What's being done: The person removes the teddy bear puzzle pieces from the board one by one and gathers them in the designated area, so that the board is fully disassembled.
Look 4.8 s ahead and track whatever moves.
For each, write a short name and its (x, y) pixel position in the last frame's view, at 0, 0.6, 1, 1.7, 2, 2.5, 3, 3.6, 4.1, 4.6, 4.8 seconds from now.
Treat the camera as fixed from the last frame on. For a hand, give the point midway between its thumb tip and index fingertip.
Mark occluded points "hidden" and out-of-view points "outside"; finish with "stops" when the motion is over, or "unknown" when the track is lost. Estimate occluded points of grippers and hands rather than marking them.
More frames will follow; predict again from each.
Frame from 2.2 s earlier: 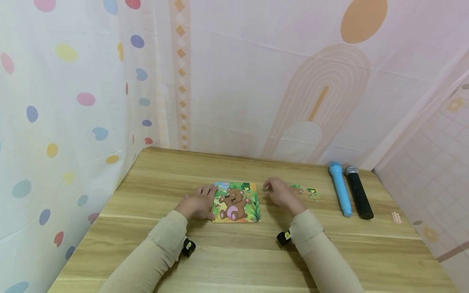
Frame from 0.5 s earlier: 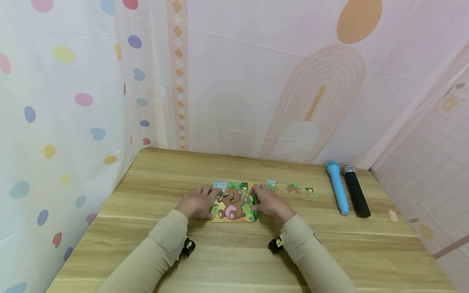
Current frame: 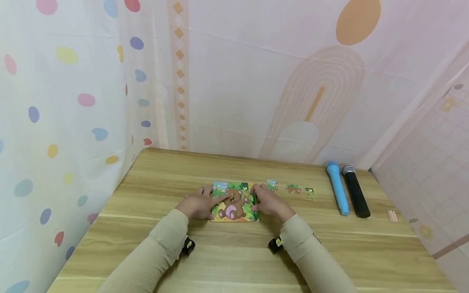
puzzle piece with bear paw and green leaves: (248, 199) (246, 198) (246, 198) (247, 198) (247, 199) (247, 198) (247, 198) (247, 198) (247, 197) (253, 197) (262, 197)
right hand: (239, 200) (239, 199) (238, 198) (238, 198) (238, 200) (239, 197) (238, 199) (239, 200) (238, 198) (248, 194) (256, 193)

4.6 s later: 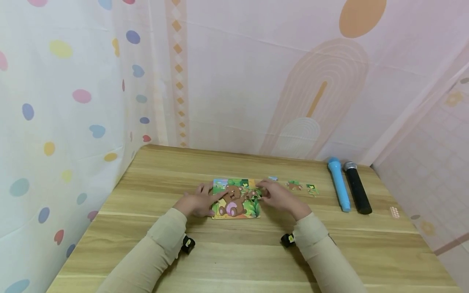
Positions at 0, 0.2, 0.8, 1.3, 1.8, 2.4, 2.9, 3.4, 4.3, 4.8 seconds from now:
puzzle piece with bear paw and green leaves: (254, 195) (263, 194) (290, 194) (308, 199) (316, 206) stops
right hand: (249, 191) (257, 191) (282, 191) (301, 198) (308, 205) (309, 205) (309, 204) (274, 194) (225, 196) (224, 196)

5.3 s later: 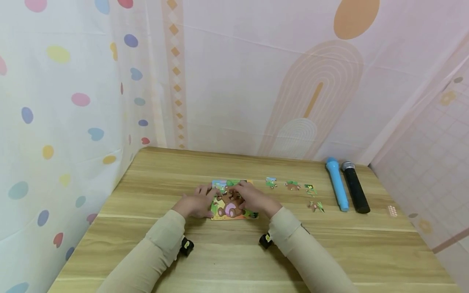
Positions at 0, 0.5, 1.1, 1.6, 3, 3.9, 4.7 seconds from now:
brown bear torso puzzle piece: (233, 198) (233, 198) (233, 198) (234, 197) (235, 196) (241, 194) (259, 195)
right hand: (222, 198) (220, 193) (220, 193) (221, 197) (226, 194) (234, 191) (250, 193)

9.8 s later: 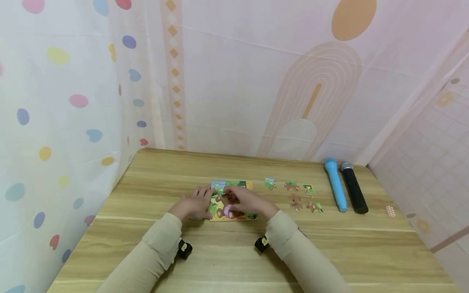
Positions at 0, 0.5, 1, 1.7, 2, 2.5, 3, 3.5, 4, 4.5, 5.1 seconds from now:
yellow-green puzzle piece with bear paw: (219, 199) (219, 199) (219, 199) (221, 198) (220, 199) (220, 199) (218, 200) (219, 200) (224, 199) (236, 198) (253, 197)
right hand: (215, 199) (212, 200) (212, 200) (212, 200) (211, 200) (211, 198) (210, 198) (211, 197) (218, 195) (230, 195) (247, 194)

